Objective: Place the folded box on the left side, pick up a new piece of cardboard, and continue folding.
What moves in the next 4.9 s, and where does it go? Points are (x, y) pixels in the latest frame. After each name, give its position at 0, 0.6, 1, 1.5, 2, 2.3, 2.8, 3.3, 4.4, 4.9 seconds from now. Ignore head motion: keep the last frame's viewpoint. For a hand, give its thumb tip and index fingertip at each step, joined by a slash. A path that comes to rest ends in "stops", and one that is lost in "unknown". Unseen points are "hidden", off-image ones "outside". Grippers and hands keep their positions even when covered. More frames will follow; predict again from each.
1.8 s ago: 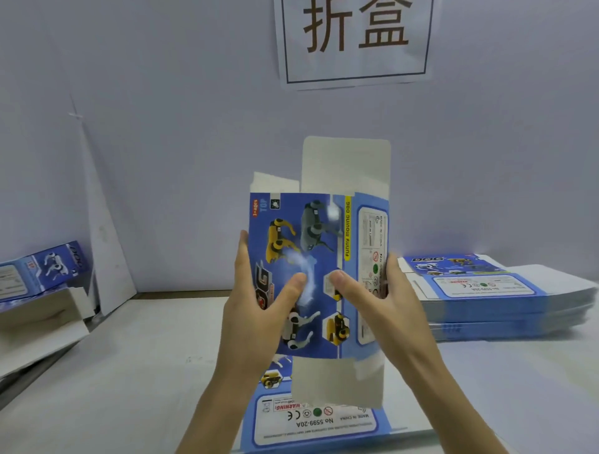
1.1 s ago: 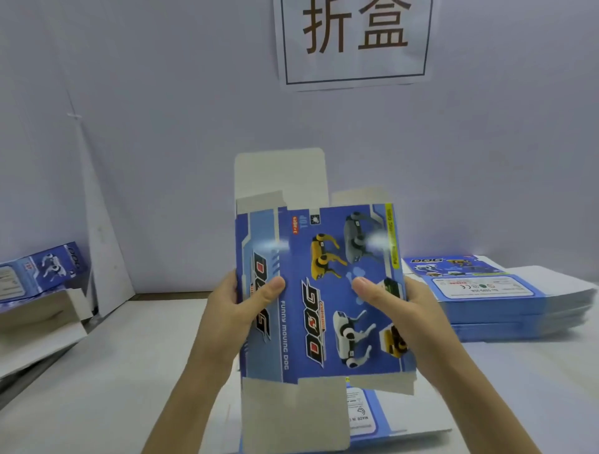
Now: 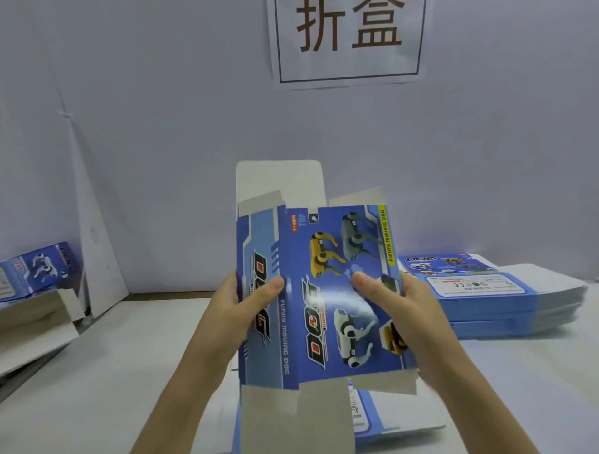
blue robot dog toy box: (320, 294) (322, 279) (330, 283) (323, 288) (320, 288) (308, 297) (307, 299) (321, 297) (339, 257) (299, 284)
left hand: (287, 282)/(272, 270) (300, 340)/(280, 251) (319, 344)/(295, 266) (315, 338)/(287, 267) (327, 338)/(295, 263) (329, 343)/(301, 262) (323, 350)/(301, 262) (269, 276)/(298, 252) (354, 351)/(267, 233) (324, 358)/(264, 230)
right hand: (353, 272)/(352, 290) (418, 246)/(348, 244) (401, 261)/(346, 255) (382, 249)/(361, 248) (399, 248)/(367, 239) (362, 285)/(353, 273) (369, 285)/(361, 299) (372, 286)/(361, 307) (373, 286)/(366, 277) (435, 236)/(434, 242)

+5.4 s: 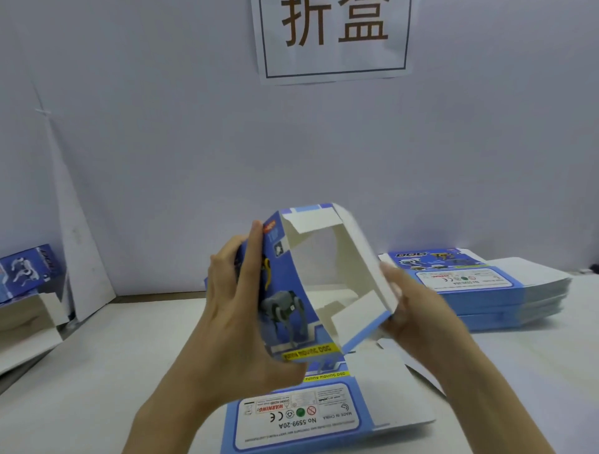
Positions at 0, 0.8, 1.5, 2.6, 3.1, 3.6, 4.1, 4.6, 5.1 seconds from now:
blue robot dog toy box: (299, 281) (284, 294) (274, 297) (267, 303) (271, 305) (279, 290) (301, 305) (306, 305) (299, 296)
left hand: (327, 372)/(273, 225) (325, 358)/(283, 234) (316, 355)/(278, 237) (313, 360)/(279, 236) (321, 368)/(297, 237) (328, 360)/(265, 220) (345, 370)/(307, 237) (348, 354)/(308, 238) (351, 346)/(281, 219)
right hand: (366, 271)/(361, 277) (408, 242)/(375, 244) (374, 259)/(355, 234) (300, 317)/(316, 223) (299, 336)/(284, 287) (340, 306)/(333, 236) (330, 309)/(344, 259) (358, 300)/(356, 248) (430, 250)/(397, 223)

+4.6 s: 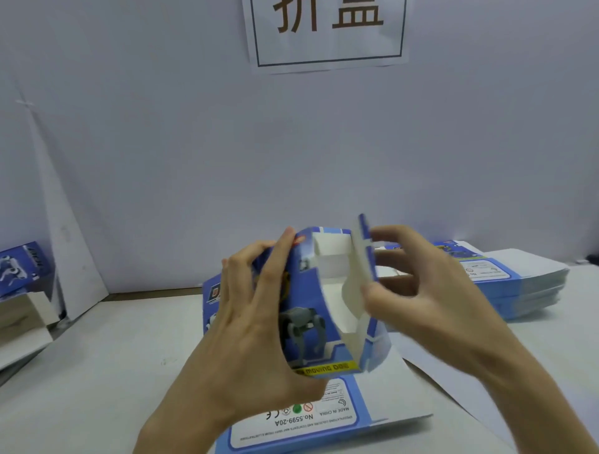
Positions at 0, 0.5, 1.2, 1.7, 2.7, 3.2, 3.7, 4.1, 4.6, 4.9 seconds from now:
blue robot dog toy box: (299, 301) (292, 293) (275, 301) (258, 304) (264, 303) (248, 304) (297, 253) (263, 266) (307, 357) (307, 363)
left hand: (344, 352)/(301, 231) (346, 344)/(273, 211) (344, 373)/(302, 223) (335, 365)/(290, 228) (339, 368)/(292, 220) (328, 367)/(287, 218) (322, 324)/(253, 215) (239, 260)/(144, 238) (288, 308)/(266, 254) (259, 307)/(257, 263)
right hand: (353, 296)/(351, 241) (429, 242)/(394, 214) (341, 261)/(321, 212) (301, 298)/(313, 201) (328, 301)/(320, 207) (295, 333)/(306, 205) (324, 279)/(360, 207) (304, 332)/(325, 248) (340, 280)/(333, 241) (349, 286)/(341, 250)

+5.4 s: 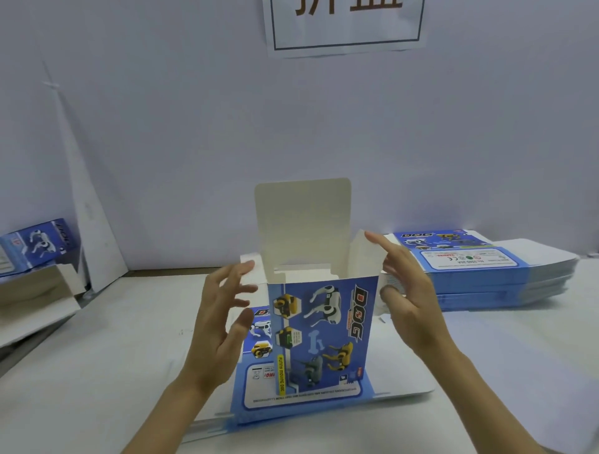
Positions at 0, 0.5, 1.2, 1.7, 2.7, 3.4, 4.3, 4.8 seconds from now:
blue robot dog toy box: (320, 332) (318, 333) (318, 324) (319, 309) (321, 304) (320, 303) (316, 302) (318, 294)
left hand: (252, 302)/(255, 264) (256, 309)/(244, 267) (296, 338)/(279, 295) (346, 342)/(275, 274) (350, 341)/(276, 280) (351, 343)/(278, 284) (353, 339)/(268, 280) (307, 314)/(283, 283)
right hand: (381, 282)/(366, 236) (370, 293)/(365, 261) (373, 253)/(357, 238) (352, 241)/(363, 216) (364, 207)/(362, 193) (349, 194)/(342, 191) (388, 235)/(370, 247) (326, 327)/(343, 286)

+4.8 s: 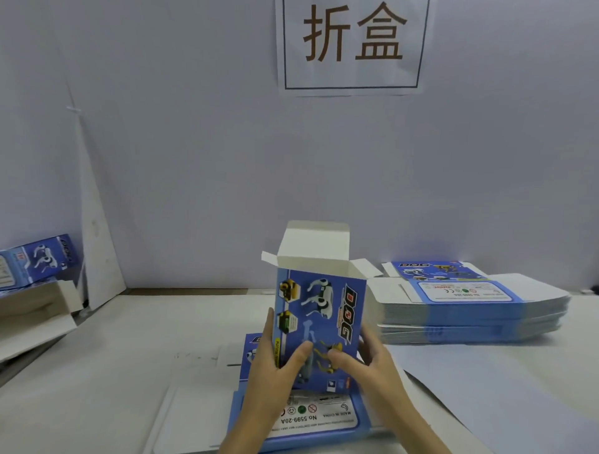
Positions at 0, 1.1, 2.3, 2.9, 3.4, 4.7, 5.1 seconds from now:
blue robot dog toy box: (318, 323) (313, 325) (262, 306) outside outside hidden hidden
blue robot dog toy box: (304, 404) (304, 404) (304, 404) (304, 404) (291, 385) (333, 257) (340, 260)
left hand: (307, 343)/(283, 310) (309, 346)/(282, 316) (233, 332)/(236, 303) (264, 336)/(256, 324) (275, 351)/(257, 329) (273, 261)/(265, 230) (303, 274)/(294, 236)
right hand: (324, 356)/(342, 315) (320, 369)/(332, 327) (323, 355)/(322, 317) (299, 384)/(289, 361) (327, 427)/(308, 370) (364, 263)/(370, 244) (338, 281)/(367, 238)

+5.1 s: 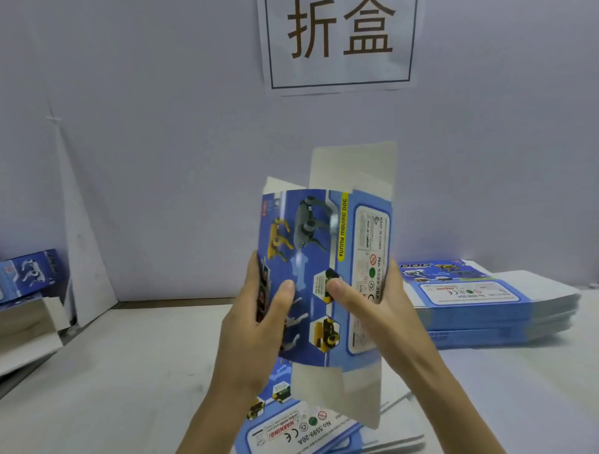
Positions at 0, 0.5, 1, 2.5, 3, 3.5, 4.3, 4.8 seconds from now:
blue robot dog toy box: (325, 276) (332, 288) (320, 293) (303, 267) (327, 289) (334, 305) (330, 304) (327, 296)
left hand: (291, 287)/(282, 245) (301, 292)/(293, 241) (275, 292)/(266, 279) (304, 333)/(257, 248) (307, 355)/(278, 265) (316, 356)/(300, 267) (320, 359)/(305, 272) (320, 358)/(290, 270)
right hand: (330, 294)/(362, 243) (338, 289)/(329, 283) (355, 286)/(355, 291) (340, 290)/(330, 270) (413, 259)/(362, 251) (414, 258)/(378, 260) (407, 263)/(377, 257) (374, 270)/(365, 263)

